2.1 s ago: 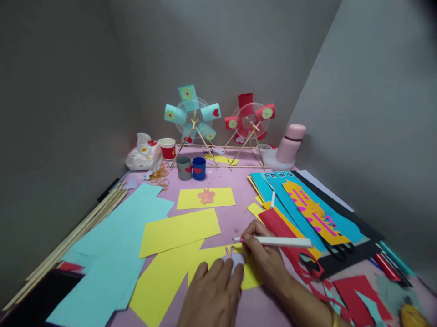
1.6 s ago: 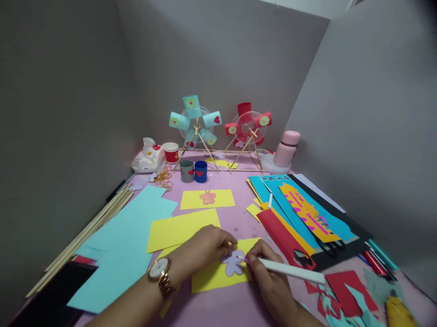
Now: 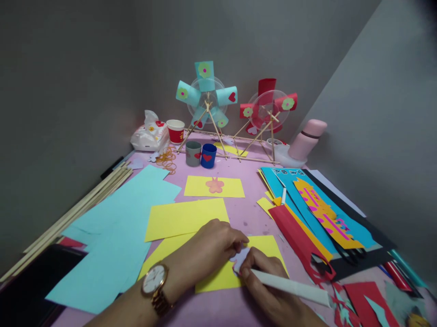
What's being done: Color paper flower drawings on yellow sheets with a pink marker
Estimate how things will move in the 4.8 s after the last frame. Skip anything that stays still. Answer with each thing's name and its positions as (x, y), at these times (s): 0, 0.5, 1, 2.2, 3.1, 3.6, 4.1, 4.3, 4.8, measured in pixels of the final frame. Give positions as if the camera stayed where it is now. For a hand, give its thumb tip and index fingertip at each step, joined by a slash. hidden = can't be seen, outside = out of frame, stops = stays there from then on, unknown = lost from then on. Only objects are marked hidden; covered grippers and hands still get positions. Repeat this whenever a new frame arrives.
white marker with pink tip: (283, 284) (286, 282) (287, 280) (297, 276) (291, 274) (293, 272) (295, 270) (297, 270) (311, 263)
left hand: (236, 248)/(240, 262) (235, 249)/(237, 262) (235, 249)/(238, 262) (234, 260)/(237, 265) (235, 260)/(239, 265) (234, 261)/(239, 265) (234, 258)/(237, 265) (234, 257)/(237, 265) (242, 261)/(241, 269)
right hand: (244, 271)/(247, 282) (247, 272)/(249, 287) (251, 273)/(255, 287) (257, 266)/(263, 281) (255, 263)/(260, 279) (258, 267)/(263, 281) (262, 266)/(266, 280) (263, 267)/(267, 280) (274, 253)/(279, 270)

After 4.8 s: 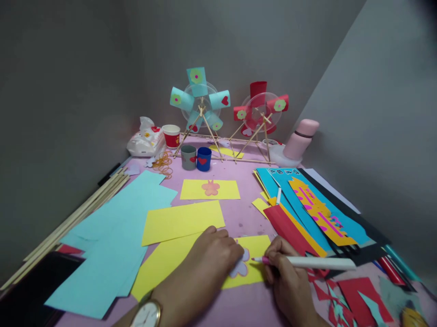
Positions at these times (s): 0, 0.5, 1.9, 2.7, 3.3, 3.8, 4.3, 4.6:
white marker with pink tip: (303, 262) (303, 262) (260, 237) (255, 240) (252, 241) (251, 242) (258, 244) (287, 242)
left hand: (237, 262)/(236, 269) (251, 292)/(243, 289) unknown
right hand: (268, 253)/(273, 270) (269, 249)/(276, 268) (237, 241)/(242, 250) (230, 246)/(236, 255) (229, 253)/(233, 261) (232, 256)/(236, 263) (234, 252)/(240, 260) (254, 238)/(260, 251)

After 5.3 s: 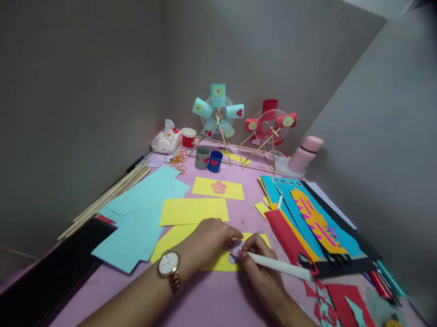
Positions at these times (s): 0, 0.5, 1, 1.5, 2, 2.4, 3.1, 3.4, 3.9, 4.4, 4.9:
white marker with pink tip: (272, 263) (264, 266) (266, 264) (267, 263) (269, 265) (272, 264) (287, 257) (290, 250) (290, 245) (289, 244) (279, 251)
lavender paper flower template: (236, 253) (236, 253) (236, 253) (236, 253) (236, 253) (236, 253) (236, 253) (236, 253) (236, 245) (179, 210) (166, 193)
left hand: (231, 246)/(233, 256) (229, 245)/(236, 256) (228, 245)/(236, 257) (228, 244)/(233, 256) (227, 245)/(233, 257) (226, 244)/(231, 255) (226, 242)/(227, 253) (229, 240)/(236, 242) (232, 251)/(233, 251) (184, 220)/(182, 209) (217, 259)/(222, 234)
right hand: (241, 252)/(244, 256) (236, 251)/(240, 260) (239, 252)/(242, 261) (240, 251)/(243, 260) (239, 257)/(241, 265) (241, 258)/(244, 268) (257, 251)/(263, 259) (265, 238)/(271, 247) (267, 235)/(273, 242) (268, 235)/(272, 244) (264, 228)/(261, 224)

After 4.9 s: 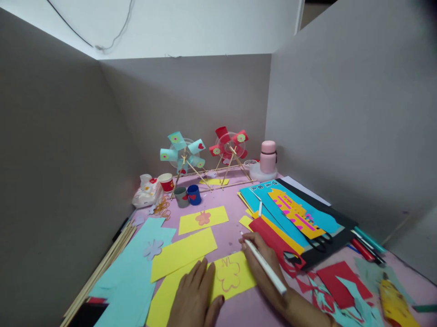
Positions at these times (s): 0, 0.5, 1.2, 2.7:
white marker with pink tip: (263, 263) (271, 302) (264, 312) hidden
yellow paper sheet: (227, 276) (230, 288) (226, 284) outside
left hand: (217, 296)/(214, 267) (216, 319)/(219, 286) (206, 306)/(211, 289) unknown
right hand: (245, 245)/(242, 243) (254, 276)/(245, 271) (254, 306)/(248, 303) unknown

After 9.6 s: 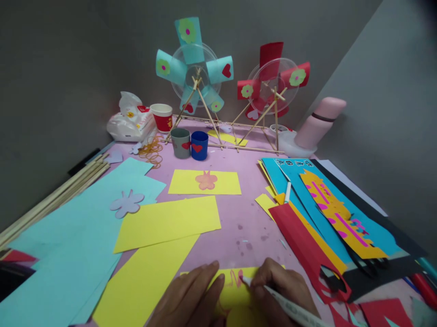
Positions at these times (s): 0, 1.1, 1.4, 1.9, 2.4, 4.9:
white marker with pink tip: (284, 303) (273, 308) (271, 305) (274, 309) (272, 304) (266, 303)
right hand: (257, 287)/(259, 299) (249, 293)/(253, 306) (247, 286)/(249, 297) (248, 293)/(252, 308) (248, 287)/(251, 297) (246, 286)/(248, 298)

